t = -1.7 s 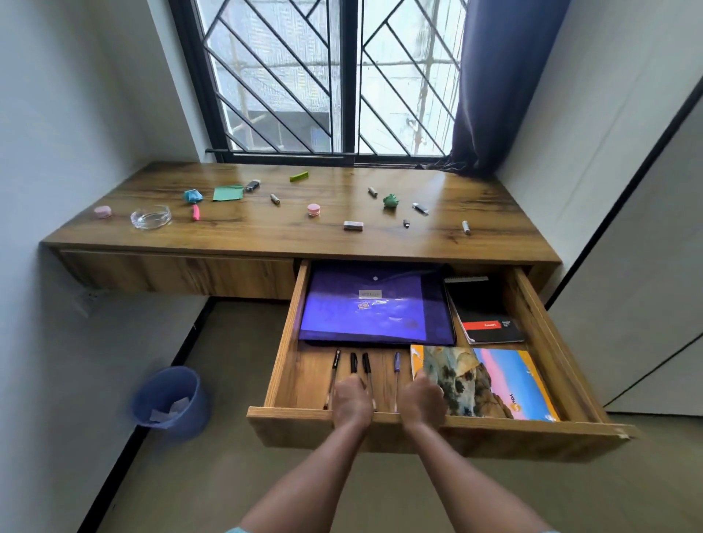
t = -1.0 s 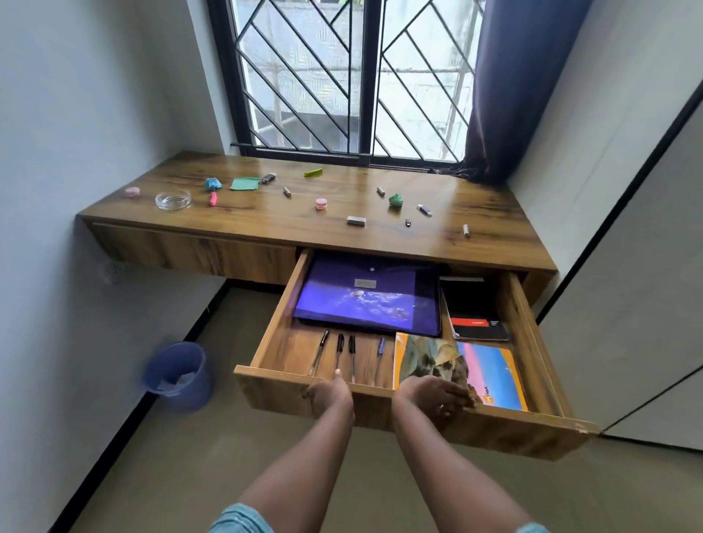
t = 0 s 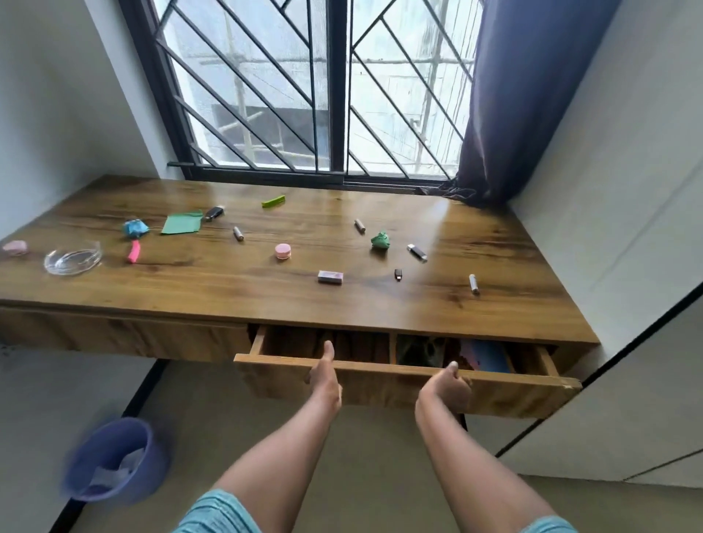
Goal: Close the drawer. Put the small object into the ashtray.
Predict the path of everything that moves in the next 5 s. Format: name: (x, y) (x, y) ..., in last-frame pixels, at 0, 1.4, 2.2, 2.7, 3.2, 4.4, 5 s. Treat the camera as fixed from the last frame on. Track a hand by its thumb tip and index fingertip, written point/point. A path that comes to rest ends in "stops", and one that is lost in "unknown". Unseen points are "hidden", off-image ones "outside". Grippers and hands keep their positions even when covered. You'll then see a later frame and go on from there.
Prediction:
wooden desk drawer: (404, 371) (386, 349) hidden hidden hidden hidden hidden
white AA battery: (473, 282) (473, 282) hidden hidden (314, 201) hidden hidden
white AA battery: (359, 226) (359, 226) (359, 226) (331, 221) (300, 216) hidden hidden
left hand: (327, 340)/(323, 360) (320, 295)/(325, 301) (350, 218)/(344, 217) (352, 220)/(350, 221) (296, 206)/(293, 206) (48, 245)/(56, 250) (63, 226)/(74, 230)
right hand: (454, 366)/(443, 377) (438, 285)/(441, 280) (456, 252)/(455, 250) (416, 210)/(410, 200) (314, 199)/(311, 194) (75, 243)/(77, 246) (121, 227)/(121, 232)

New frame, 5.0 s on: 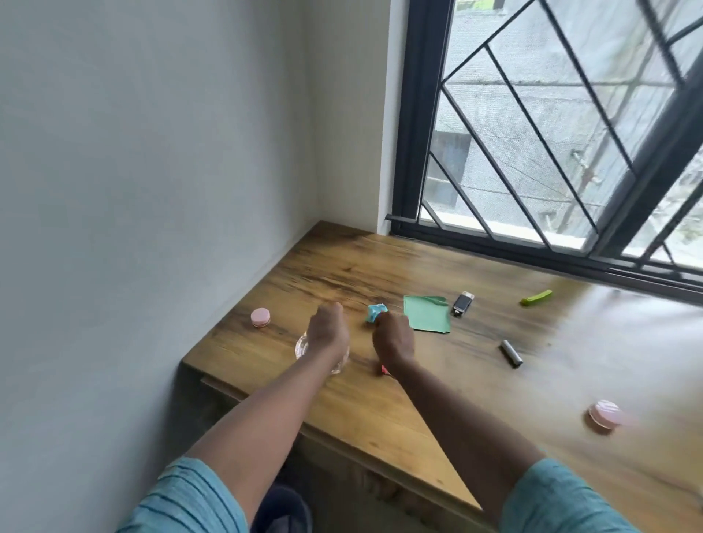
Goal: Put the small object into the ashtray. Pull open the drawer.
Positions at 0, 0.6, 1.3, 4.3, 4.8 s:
left hand: (329, 320)/(332, 320) (497, 347)/(500, 355) (329, 331)/(333, 321) (252, 516)/(228, 525) outside
right hand: (388, 330)/(379, 331) (510, 353)/(499, 341) (357, 334)/(358, 333) outside outside

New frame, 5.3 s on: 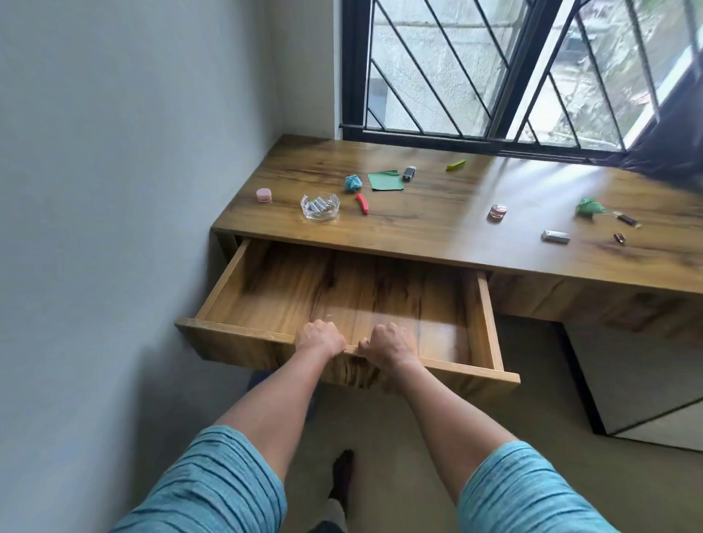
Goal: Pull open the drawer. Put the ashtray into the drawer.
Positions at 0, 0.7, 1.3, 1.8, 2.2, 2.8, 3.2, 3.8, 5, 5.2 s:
wooden desk drawer: (351, 319) (346, 340) (337, 330) stops
clear glass ashtray: (320, 207) (320, 207) (320, 207) (316, 206) (318, 208) (380, 281) (415, 358) (427, 382) (436, 387) (436, 387)
left hand: (335, 334)/(327, 347) (324, 392)/(317, 389) (305, 247)/(306, 257) (299, 201)/(295, 200) (307, 206)/(307, 202) (366, 283)/(370, 274) (392, 358)/(403, 348) (403, 378)/(409, 368) (490, 311)/(492, 303) (539, 283)/(540, 277)
right hand: (364, 336)/(376, 353) (353, 385)/(360, 389) (341, 265)/(351, 266) (308, 220)/(333, 189) (310, 222)/(333, 189) (366, 299)/(394, 266) (395, 380)/(430, 337) (415, 402)/(446, 353) (503, 320)/(508, 307) (561, 300)/(567, 285)

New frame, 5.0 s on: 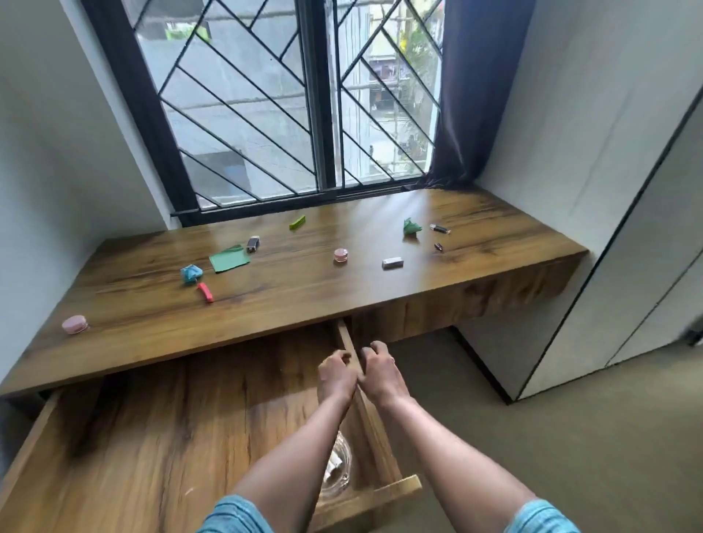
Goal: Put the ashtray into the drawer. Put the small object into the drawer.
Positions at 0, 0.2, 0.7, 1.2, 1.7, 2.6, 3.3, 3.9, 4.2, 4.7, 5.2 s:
slim black USB stick: (440, 229) (440, 229) (440, 229) (439, 228) (410, 212) (349, 224) (340, 287) (274, 425) (262, 457) (263, 470) (265, 482)
wide black USB stick: (253, 244) (253, 244) (253, 244) (253, 244) (253, 244) hidden (284, 321) (235, 454) (239, 466) (234, 481) (230, 484)
left hand: (346, 363)/(348, 352) (380, 317)/(382, 309) (405, 259)/(407, 253) (405, 243)/(403, 239) (341, 224)/(338, 221) (267, 233)/(258, 238) (285, 323)/(271, 307) (248, 463)/(232, 441) (247, 473)/(236, 451) (241, 485)/(230, 459) (244, 448)/(239, 443)
right hand: (358, 368)/(362, 351) (401, 326)/(403, 310) (441, 265)/(441, 261) (444, 224)/(437, 223) (415, 211)/(410, 210) (354, 224)/(348, 220) (348, 286)/(338, 281) (282, 428)/(262, 417) (258, 462)/(254, 454) (258, 473)/(256, 469) (269, 448)/(266, 439)

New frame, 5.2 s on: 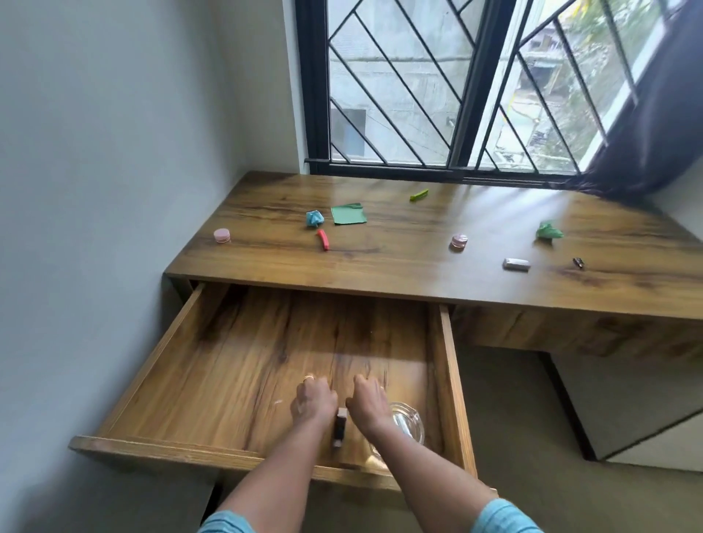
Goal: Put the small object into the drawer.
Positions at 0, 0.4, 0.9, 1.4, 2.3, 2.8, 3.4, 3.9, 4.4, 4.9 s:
tiny black adapter: (579, 263) (579, 263) (579, 263) (579, 263) hidden hidden (272, 399) (272, 414) stops
eraser in white and pink sleeve: (516, 265) (516, 265) (516, 265) (516, 265) (499, 265) (363, 301) (250, 392) (258, 397) (257, 396) hidden
left hand: (332, 387)/(327, 381) (400, 354)/(398, 351) (487, 306)/(482, 304) (524, 264)/(519, 253) (499, 268)/(492, 259) (363, 304)/(356, 301) (253, 398)/(241, 395) (258, 405)/(245, 394) (261, 401)/(240, 390) (313, 312)/(304, 306)
right hand: (354, 397)/(351, 388) (417, 358)/(414, 354) (521, 319)/(516, 317) (584, 274)/(569, 272) (563, 263)/(549, 262) (393, 307)/(388, 312) (268, 402)/(261, 391) (267, 415)/(265, 405) (271, 412)/(269, 401) (364, 326)/(365, 322)

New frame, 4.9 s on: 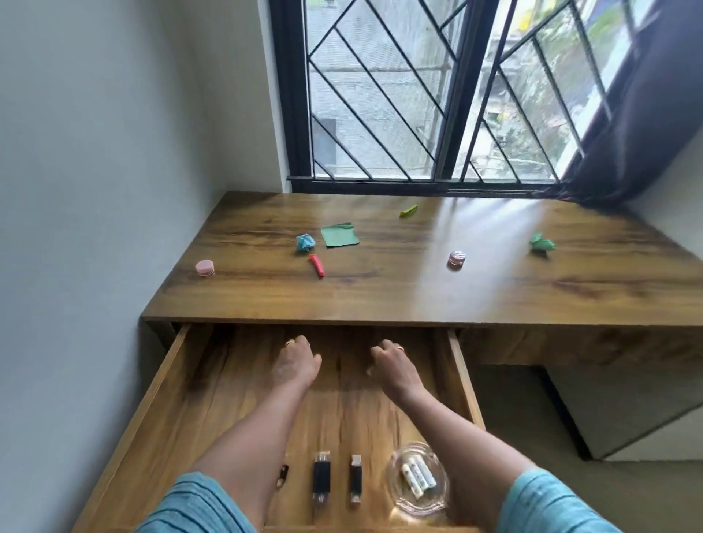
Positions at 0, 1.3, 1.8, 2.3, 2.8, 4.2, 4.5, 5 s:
small round pink jar: (457, 259) (420, 272) hidden hidden hidden (414, 403) (414, 403) hidden
small round pink jar: (204, 267) (204, 267) (206, 264) (226, 273) (306, 319) (386, 403) (386, 403) hidden
left hand: (317, 352)/(306, 345) (265, 268)/(250, 261) (212, 267)/(202, 259) (235, 281)/(223, 269) (313, 349)/(305, 323) (381, 348)/(369, 334) (348, 293)/(337, 282) (326, 261)/(314, 264)
right hand: (374, 363)/(374, 357) (423, 274)/(420, 265) (370, 292)/(370, 280) (370, 306)/(365, 292) (408, 376)/(395, 353) (426, 365)/(418, 352) (431, 299)/(424, 289) (404, 235)/(406, 227)

